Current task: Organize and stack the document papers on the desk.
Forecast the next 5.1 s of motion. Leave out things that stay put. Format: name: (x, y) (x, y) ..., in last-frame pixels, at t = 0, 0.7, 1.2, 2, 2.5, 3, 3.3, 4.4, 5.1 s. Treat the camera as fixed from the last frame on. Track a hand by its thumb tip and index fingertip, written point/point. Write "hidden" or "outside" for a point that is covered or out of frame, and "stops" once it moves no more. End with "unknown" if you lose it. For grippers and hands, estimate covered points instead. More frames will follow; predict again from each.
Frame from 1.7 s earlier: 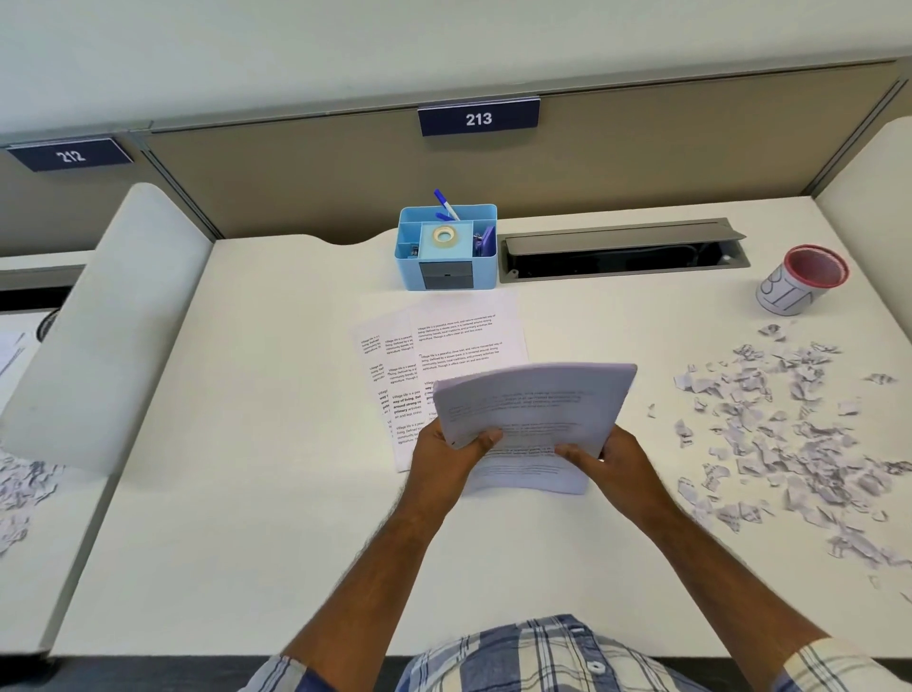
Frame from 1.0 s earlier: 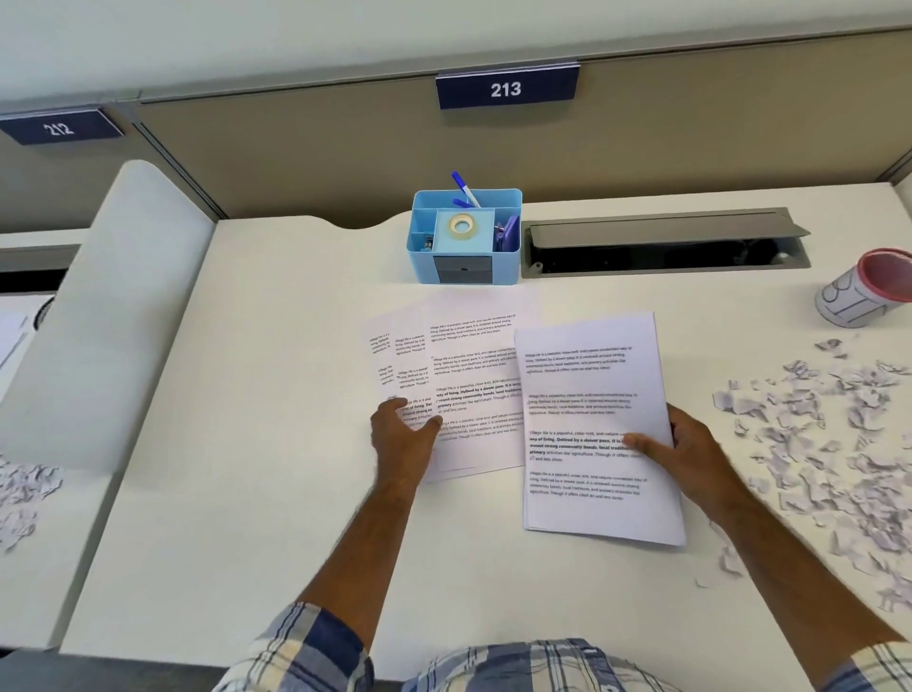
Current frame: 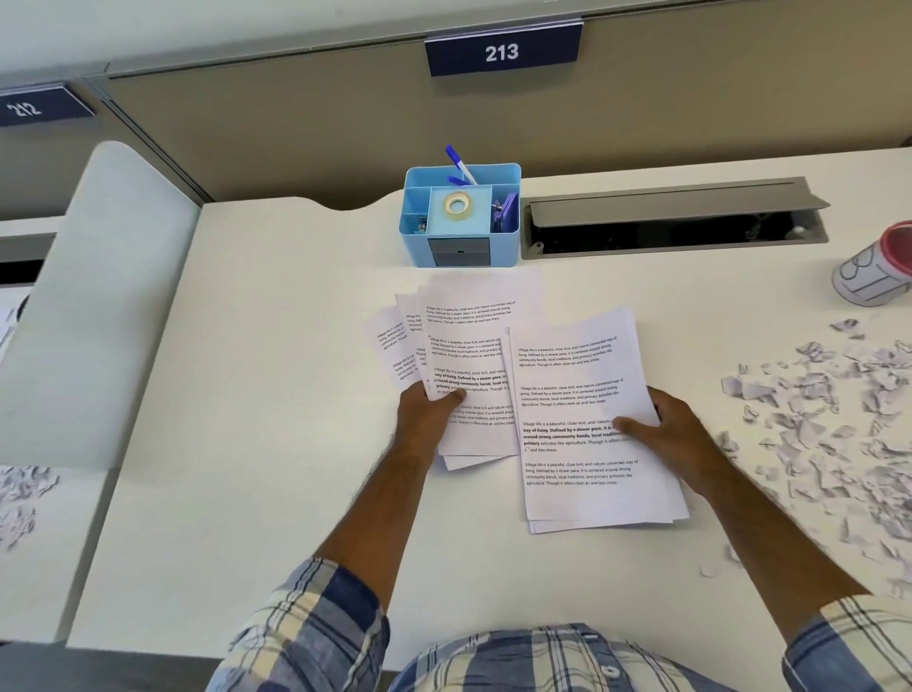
stack of printed papers: (587, 422) (603, 443) (601, 458) (542, 485) (543, 476) (545, 489) (542, 495) (543, 483) (539, 471)
small bunch of printed sheets: (477, 365) (410, 387) (478, 464) (530, 496) (539, 488) hidden hidden hidden hidden
left hand: (460, 397)/(450, 380) (383, 423)/(374, 408) (433, 487)/(424, 449) (465, 488)/(452, 448) (471, 483)/(468, 448) (475, 480)/(463, 448) (482, 474)/(471, 448) (474, 473)/(456, 422) (472, 446)/(462, 413)
right hand: (616, 422)/(617, 399) (637, 450)/(638, 424) (612, 444)/(597, 421) (600, 494)/(608, 448) (596, 486)/(613, 439) (605, 484)/(625, 452) (595, 479)/(620, 460) (594, 470)/(621, 446) (592, 458)/(609, 440)

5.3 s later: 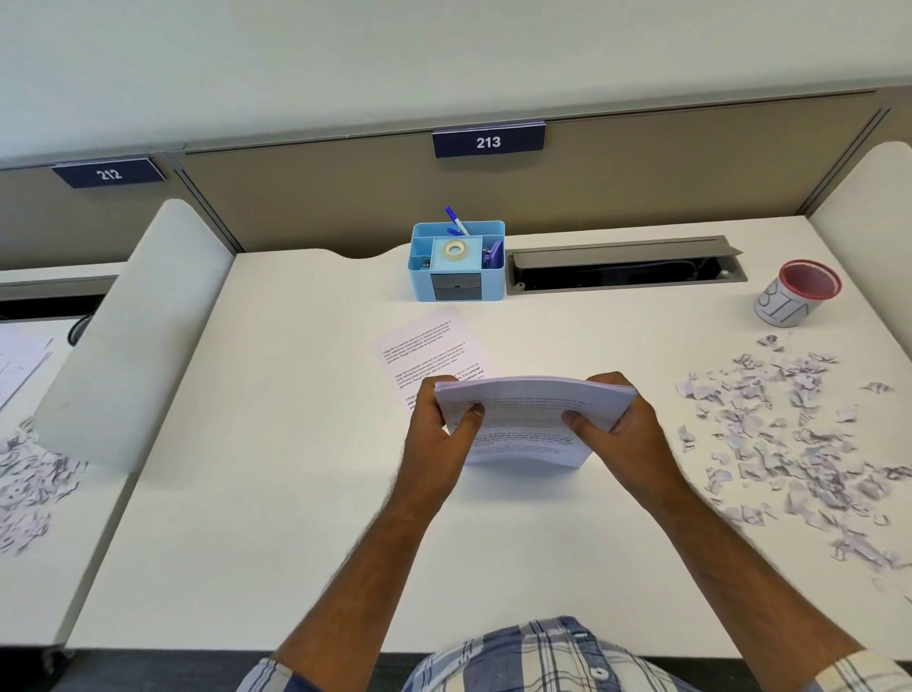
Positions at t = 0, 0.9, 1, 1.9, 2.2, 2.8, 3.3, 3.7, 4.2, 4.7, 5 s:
stack of printed papers: (527, 419) (534, 408) (534, 408) (562, 425) (559, 424) (562, 437) (563, 454) (562, 460) (515, 450) (507, 441) (527, 416)
single printed sheet: (432, 362) (432, 362) (432, 362) (430, 383) (408, 405) (409, 448) (418, 457) (449, 441) (508, 454) (498, 449) (517, 426)
left hand: (474, 408)/(462, 386) (504, 420)/(498, 409) (505, 418)/(498, 406) (436, 459)/(418, 431) (394, 483)/(378, 445) (394, 469)/(350, 452) (386, 465)/(371, 458) (414, 454)/(396, 440) (460, 487)/(440, 458) (462, 456)/(460, 430) (473, 435)/(469, 404)
right hand: (566, 415)/(582, 394) (564, 432)/(570, 411) (564, 436)/(568, 419) (590, 443)/(591, 430) (588, 443)/(589, 430) (590, 461)/(590, 444) (591, 476)/(594, 461) (583, 482)/(582, 464) (579, 449)/(560, 437) (558, 454)/(553, 431) (568, 435)/(576, 413)

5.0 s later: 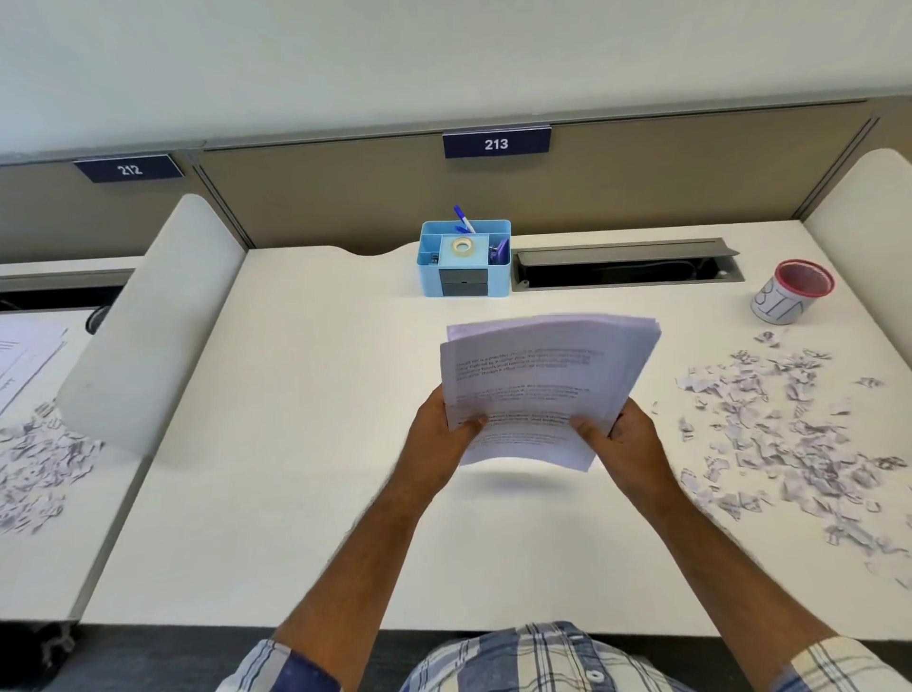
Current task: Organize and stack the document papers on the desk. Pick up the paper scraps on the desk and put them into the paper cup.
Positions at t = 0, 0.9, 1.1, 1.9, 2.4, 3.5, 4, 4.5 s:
stack of printed papers: (534, 397) (530, 414) (527, 412) (524, 399) (527, 386) (466, 369) stops
left hand: (483, 414)/(479, 385) (485, 390)/(478, 377) (479, 389)/(471, 375) (482, 384)/(476, 362) (487, 391)/(480, 372) (439, 357)/(424, 342) (438, 363)/(417, 347) (439, 375)/(419, 339)
right hand: (574, 416)/(581, 395) (576, 399)/(585, 376) (576, 397)/(589, 377) (558, 394)/(575, 364) (551, 397)/(563, 370) (496, 364)/(510, 340) (489, 365)/(507, 342) (496, 374)/(516, 343)

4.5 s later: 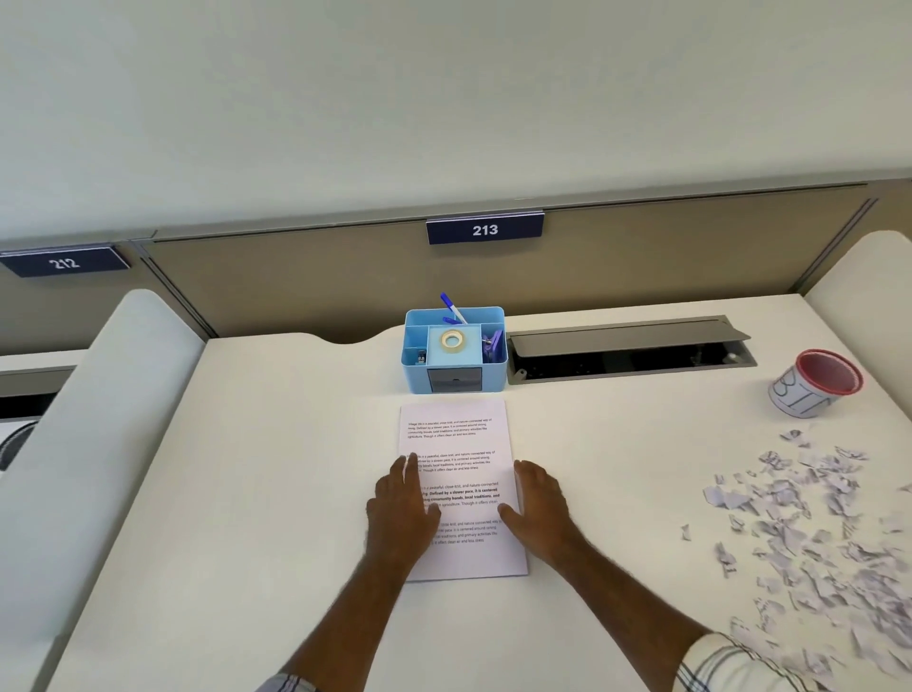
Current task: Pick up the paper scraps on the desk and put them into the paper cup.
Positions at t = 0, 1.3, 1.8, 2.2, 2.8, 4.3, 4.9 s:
torn paper scrap: outside outside outside outside outside (867, 383) hidden
left hand: (434, 505)/(408, 457) (630, 511)/(609, 452) (722, 530)/(691, 472) (691, 517)/(661, 479) (670, 483)/(631, 451) stops
right hand: (501, 501)/(521, 457) (759, 558)/(748, 557) (897, 566)/(890, 524) outside outside/(910, 473) (860, 368)/(855, 360) (881, 395)/(879, 395)

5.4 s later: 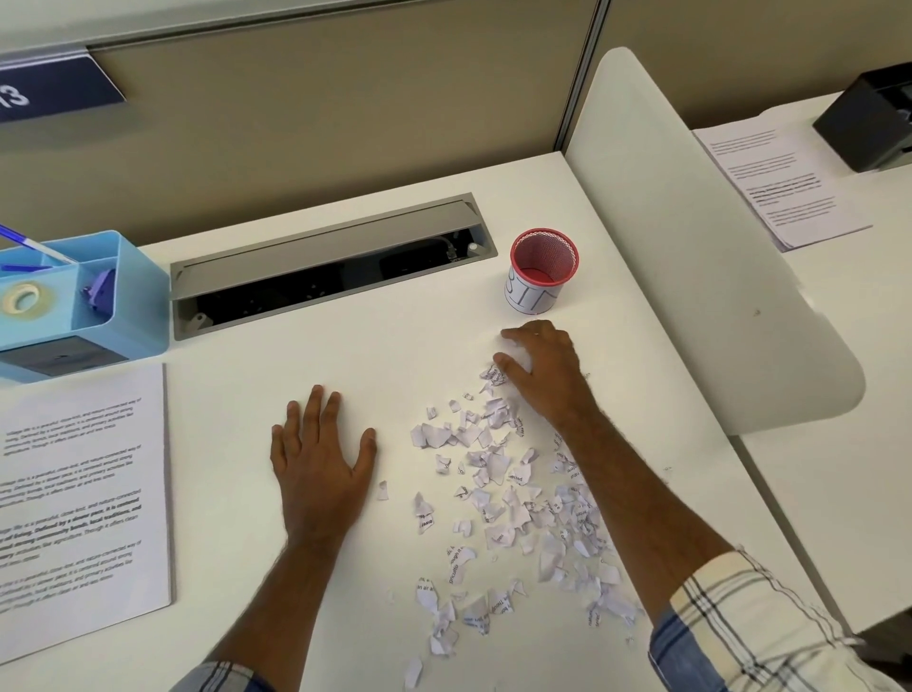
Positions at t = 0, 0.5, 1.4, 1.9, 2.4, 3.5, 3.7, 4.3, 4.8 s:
crumpled paper scrap: (516, 347) (503, 368) hidden hidden hidden hidden hidden hidden hidden
torn paper scrap: hidden hidden (552, 374) (544, 376) (560, 273) hidden hidden hidden hidden
printed paper scrap: hidden hidden (504, 376) (504, 376) (504, 376) (504, 376) (504, 376) (498, 382) (556, 247)
right hand: (502, 358)/(506, 338) (514, 364)/(504, 363) (570, 303)/(569, 294) (554, 376)/(542, 369) (569, 259)/(555, 247) (535, 352)/(529, 328) (526, 360)/(512, 353) (513, 380)/(496, 374) (549, 249)/(540, 240)

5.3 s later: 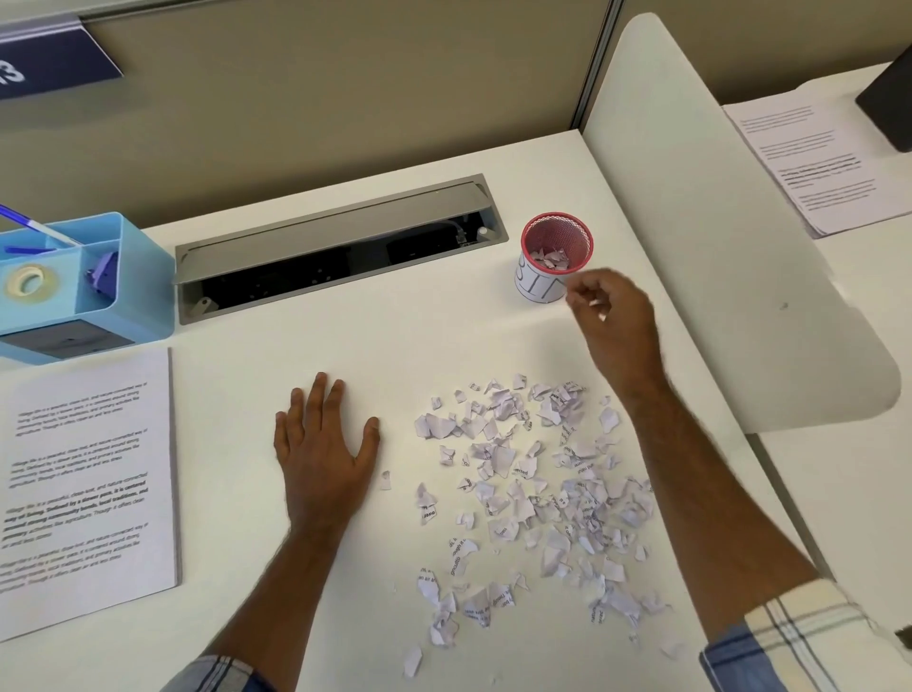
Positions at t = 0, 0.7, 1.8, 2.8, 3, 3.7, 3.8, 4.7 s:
torn paper scrap: (570, 391) (566, 389) (564, 230) hidden hidden hidden hidden hidden
torn paper scrap: hidden hidden hidden (529, 389) (547, 331) hidden hidden hidden
right hand: (576, 300)/(568, 288) (571, 392)/(559, 385) (579, 229)/(569, 209) (538, 384)/(528, 383) (555, 331)/(546, 326) (576, 264)/(569, 255) (556, 303)/(548, 293) (534, 375)/(520, 370)

